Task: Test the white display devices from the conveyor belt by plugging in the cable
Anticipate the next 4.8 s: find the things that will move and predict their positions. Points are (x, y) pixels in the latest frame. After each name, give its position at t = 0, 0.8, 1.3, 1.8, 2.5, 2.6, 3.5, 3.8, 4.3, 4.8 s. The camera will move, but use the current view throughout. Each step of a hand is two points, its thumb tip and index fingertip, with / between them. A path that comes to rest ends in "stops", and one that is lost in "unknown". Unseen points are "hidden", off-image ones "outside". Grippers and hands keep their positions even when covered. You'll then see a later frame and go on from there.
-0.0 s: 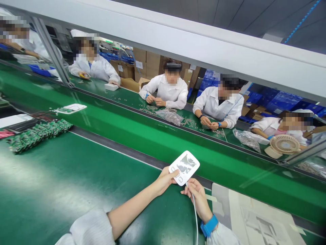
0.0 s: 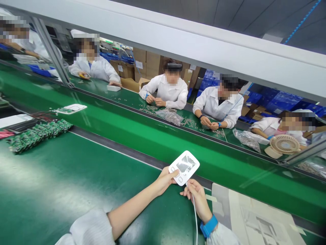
white display device: (184, 168) (187, 169) (187, 170) (184, 169) hidden (207, 182) (189, 173) (190, 173) (215, 178) (190, 147)
white charging cable: (196, 213) (195, 214) (196, 213) (196, 214) (213, 221) (212, 222) (197, 212) (199, 212) (202, 216) (203, 219)
left hand: (180, 170)/(184, 167) (182, 173)/(184, 171) (180, 169)/(185, 167) (178, 168)/(182, 168) (185, 179)/(191, 176) (183, 180)/(191, 176) (181, 168)/(184, 169) (181, 167)/(183, 166) (188, 164)/(189, 163) (171, 142)/(170, 142)
right hand: (189, 183)/(186, 183) (187, 183)/(182, 187) (191, 181)/(187, 182) (189, 184)/(184, 187) (202, 178)/(194, 181) (202, 179)/(194, 182) (188, 186)/(184, 191) (189, 184)/(185, 191) (193, 182)/(189, 187) (189, 190)/(185, 196)

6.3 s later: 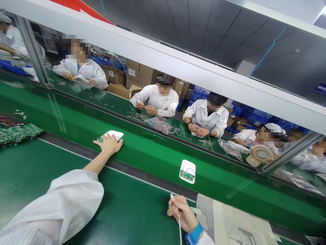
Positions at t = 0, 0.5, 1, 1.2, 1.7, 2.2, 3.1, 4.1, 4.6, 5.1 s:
white display device: (111, 137) (115, 139) (120, 138) (118, 136) (164, 173) (169, 180) (168, 180) (168, 185) (171, 177) (169, 187)
white charging cable: (179, 219) (178, 219) (179, 225) (179, 225) (178, 229) (179, 232) (180, 232) (183, 230) (188, 228) hidden
left hand: (122, 139)/(114, 136) (125, 142)/(117, 138) (122, 142)/(118, 142) (119, 142)/(115, 141) (161, 174)/(161, 173) (165, 182)/(167, 182) (166, 184)/(167, 182) (168, 190)/(168, 188) (169, 187)/(167, 186) (167, 203)/(167, 197)
right hand: (174, 197)/(170, 205) (173, 197)/(169, 205) (172, 198)/(169, 206) (172, 198)/(169, 206) (173, 194)/(168, 200) (171, 196)/(166, 203) (171, 197)/(166, 205) (170, 203)/(167, 212) (186, 189)/(179, 194) unknown

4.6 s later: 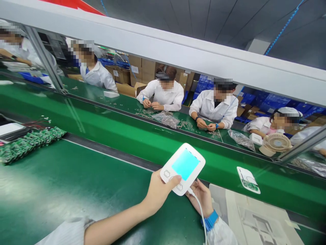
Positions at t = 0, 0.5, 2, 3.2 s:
white display device: (183, 169) (185, 178) (167, 152) (178, 158)
white charging cable: (202, 214) hidden (191, 219) outside
left hand: (181, 178)/(179, 177) (181, 192)/(180, 187) (178, 164)/(169, 159) (196, 220)/(197, 214)

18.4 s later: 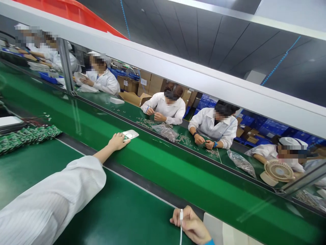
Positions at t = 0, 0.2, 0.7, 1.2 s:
white display device: (128, 135) (130, 136) (136, 133) hidden
white charging cable: (181, 227) (181, 226) (181, 227) (174, 230)
right hand: (183, 227)/(184, 221) (182, 226)/(184, 220) (182, 226)/(183, 220) (176, 212)/(172, 218)

